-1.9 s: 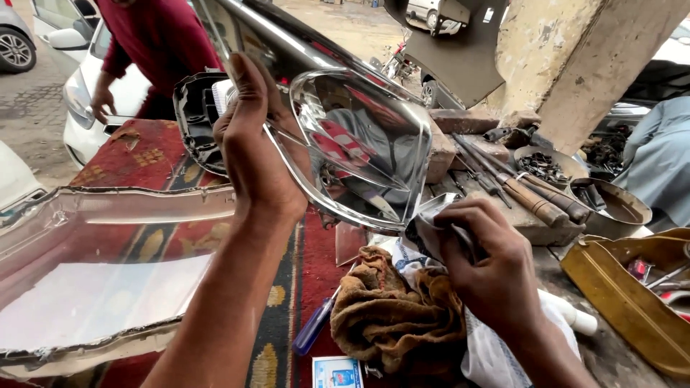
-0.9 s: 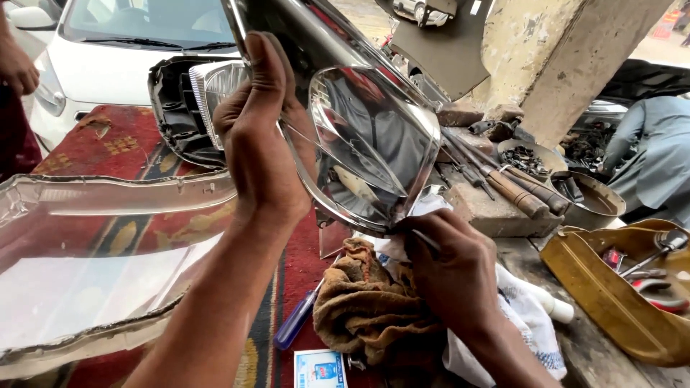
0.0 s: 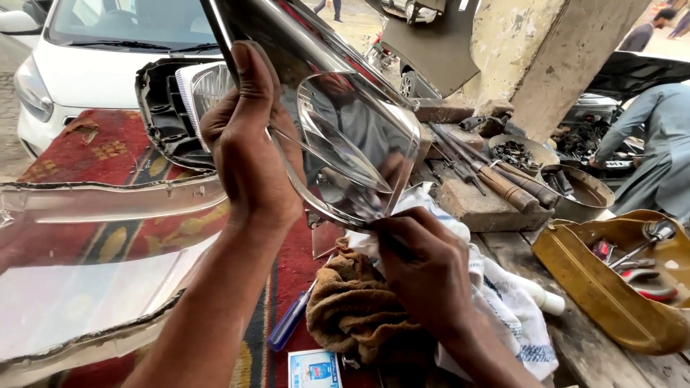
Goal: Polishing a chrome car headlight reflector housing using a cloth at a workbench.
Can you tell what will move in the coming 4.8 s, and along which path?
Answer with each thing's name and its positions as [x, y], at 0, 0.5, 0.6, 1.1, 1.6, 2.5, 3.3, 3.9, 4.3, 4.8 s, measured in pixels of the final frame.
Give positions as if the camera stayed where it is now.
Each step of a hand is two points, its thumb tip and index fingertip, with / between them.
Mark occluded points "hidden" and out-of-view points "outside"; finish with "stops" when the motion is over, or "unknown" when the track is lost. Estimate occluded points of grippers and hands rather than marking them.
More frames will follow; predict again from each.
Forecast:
chrome headlight reflector housing: [323, 111] [326, 111] [322, 108] [327, 102] [339, 102] [339, 106] [338, 105] [353, 107] [339, 109] [337, 109]
white cloth with blue stripes: [491, 296] [495, 294] [504, 299] [486, 311] [480, 301] [501, 304] [505, 285] [497, 274] stops
left hand: [256, 62]/[281, 63] [263, 65]/[290, 63] [247, 62]/[276, 53] [252, 64]/[284, 71] [285, 71]/[294, 140] [289, 71]/[294, 145] [283, 81]/[295, 117] [309, 90]/[308, 166] [293, 85]/[311, 97] [291, 87]/[305, 145]
right hand: [379, 232]/[373, 224] [388, 237]/[382, 229] [404, 240]/[398, 232] [404, 236]/[399, 223] [404, 246]/[392, 237] [403, 235]/[397, 226] [411, 240]/[404, 234] [385, 239]/[375, 231] [387, 236]/[377, 227] [388, 232]/[375, 223]

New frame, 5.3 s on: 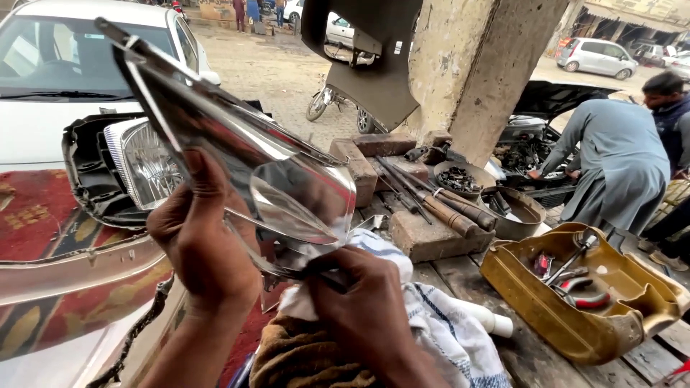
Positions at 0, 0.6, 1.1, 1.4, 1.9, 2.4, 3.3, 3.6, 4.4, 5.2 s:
chrome headlight reflector housing: [253, 167] [248, 172] [240, 160] [251, 167] [251, 165] [250, 162] [240, 162] [228, 163] [231, 171] [234, 176]
white cloth with blue stripes: [431, 318] [425, 321] [452, 316] [446, 310] [449, 320] [442, 322] [445, 309] [445, 312] stops
left hand: [199, 155]/[224, 188] [196, 155]/[220, 209] [171, 149]/[195, 153] [189, 155]/[222, 170] [197, 152]/[223, 212] [195, 149]/[222, 197] [172, 150]/[200, 159] [154, 145]/[164, 126] [150, 147]/[157, 122] [156, 152]/[161, 130]
right hand: [315, 276]/[302, 266] [296, 272]/[286, 265] [365, 268]/[362, 264] [370, 271]/[368, 268] [358, 282]/[351, 276] [347, 280]/[345, 273] [370, 279]/[369, 276] [366, 280]/[366, 279] [352, 287]/[352, 284] [356, 285]/[354, 281]

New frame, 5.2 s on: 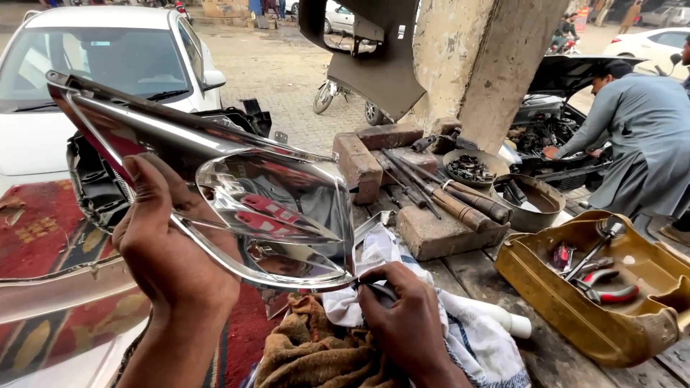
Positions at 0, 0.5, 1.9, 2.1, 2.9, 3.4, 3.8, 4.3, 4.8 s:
chrome headlight reflector housing: [224, 185] [223, 185] [184, 176] [183, 173] [237, 196] [241, 203] [244, 205] [215, 203] [236, 201]
white cloth with blue stripes: [453, 321] [453, 319] [395, 299] [406, 307] [428, 308] [428, 302] [427, 303] [424, 307] [421, 313]
left hand: [139, 167]/[143, 143] [138, 164]/[144, 137] [81, 159]/[109, 153] [79, 156]/[95, 154] [161, 152]/[189, 176] [169, 158]/[188, 162] [170, 163]/[188, 166] [127, 171]/[127, 163] [157, 162]/[172, 170]
right hand: [361, 290]/[359, 286] [366, 284]/[365, 282] [380, 290]/[383, 289] [397, 253]/[402, 272] [345, 227]/[343, 194] [342, 248]/[346, 205] [344, 229]/[335, 197] [338, 280]/[334, 254] [338, 217]/[328, 186]

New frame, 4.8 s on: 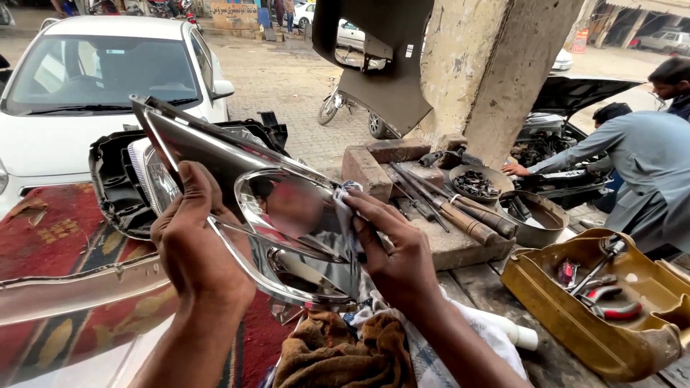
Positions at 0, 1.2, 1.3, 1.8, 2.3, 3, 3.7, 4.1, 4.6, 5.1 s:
chrome headlight reflector housing: [264, 207] [268, 207] [268, 205] [270, 205] [272, 210] [269, 213] [282, 226] [283, 228] [263, 216] [263, 208]
white cloth with blue stripes: [437, 318] [419, 313] [411, 313] [409, 316] [435, 310] [423, 333] [414, 332] [411, 334] [414, 329] [392, 287]
left hand: [195, 168]/[209, 176] [193, 168]/[211, 179] [194, 168]/[212, 175] [200, 174]/[208, 162] [208, 170]/[220, 164] [201, 168]/[225, 186] [243, 172]/[257, 191] [250, 169]/[240, 227] [200, 165]/[216, 199] [192, 156]/[218, 179]
right hand: [358, 224]/[349, 195] [355, 205]/[353, 204] [361, 207]/[359, 206] [363, 212]/[360, 195] [341, 219]/[339, 197] [345, 242]/[326, 196] [319, 248]/[298, 202] [318, 239]/[292, 200] [343, 229]/[329, 194] [389, 202]/[378, 187]

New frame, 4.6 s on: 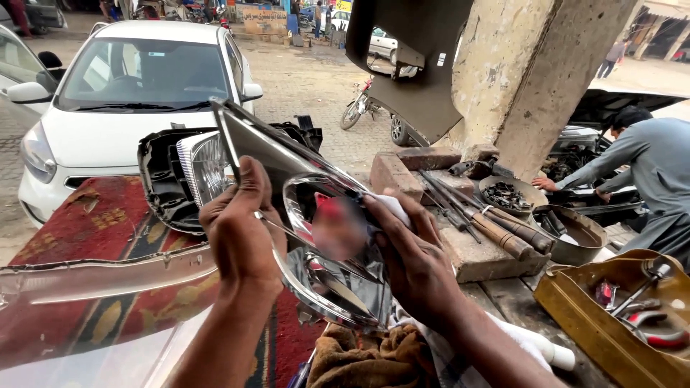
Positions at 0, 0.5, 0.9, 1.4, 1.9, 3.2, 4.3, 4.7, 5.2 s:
chrome headlight reflector housing: [307, 218] [308, 210] [301, 213] [296, 215] [284, 207] [272, 208] [270, 206] [283, 209] [282, 214]
white cloth with blue stripes: [453, 339] [429, 296] [423, 321] [428, 336] [425, 324] [408, 261] [404, 282] [404, 304] [443, 283]
left hand: [253, 166]/[266, 199] [248, 158]/[270, 180] [232, 154]/[258, 170] [228, 156]/[254, 173] [191, 152]/[210, 145] [217, 153]/[231, 190] [185, 149]/[204, 149] [209, 149]/[230, 158] [206, 154]/[222, 156]
right hand: [382, 235]/[371, 200] [429, 212]/[418, 196] [391, 219]/[373, 208] [384, 207]/[365, 206] [395, 208]/[382, 195] [307, 291]/[300, 223] [384, 273]/[377, 258] [381, 212]/[379, 199] [359, 232]/[342, 207]

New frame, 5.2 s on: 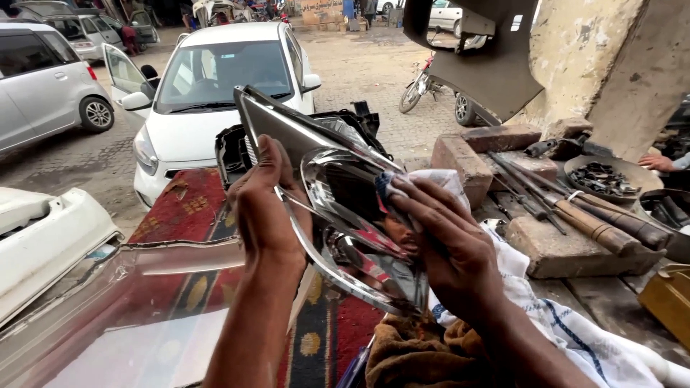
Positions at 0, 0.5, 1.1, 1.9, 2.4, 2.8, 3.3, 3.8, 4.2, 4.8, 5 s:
chrome headlight reflector housing: [336, 203] [327, 202] [328, 202] [351, 219] [357, 214] [374, 218] [366, 218] [358, 225] [341, 223] [338, 225] [346, 228]
white cloth with blue stripes: [512, 280] [509, 290] [521, 290] [483, 298] [495, 322] [494, 329] [484, 319] [477, 316] [492, 307] [469, 283] [465, 283]
left hand: [266, 147]/[280, 148] [248, 150]/[260, 143] [249, 150]/[256, 142] [286, 142]/[311, 176] [299, 150]/[318, 176] [335, 151]/[354, 194] [320, 147]/[325, 205] [302, 144]/[322, 193] [272, 131]/[296, 174] [269, 139]/[282, 185] [283, 141]/[301, 176]
right hand: [415, 222]/[397, 195] [415, 216]/[407, 182] [419, 228]/[410, 202] [449, 179]/[436, 171] [417, 200]/[409, 187] [418, 187]/[403, 182] [394, 177]/[385, 166] [394, 187]/[388, 177] [423, 219]/[416, 214] [432, 196]/[435, 179] [422, 186]/[423, 168]

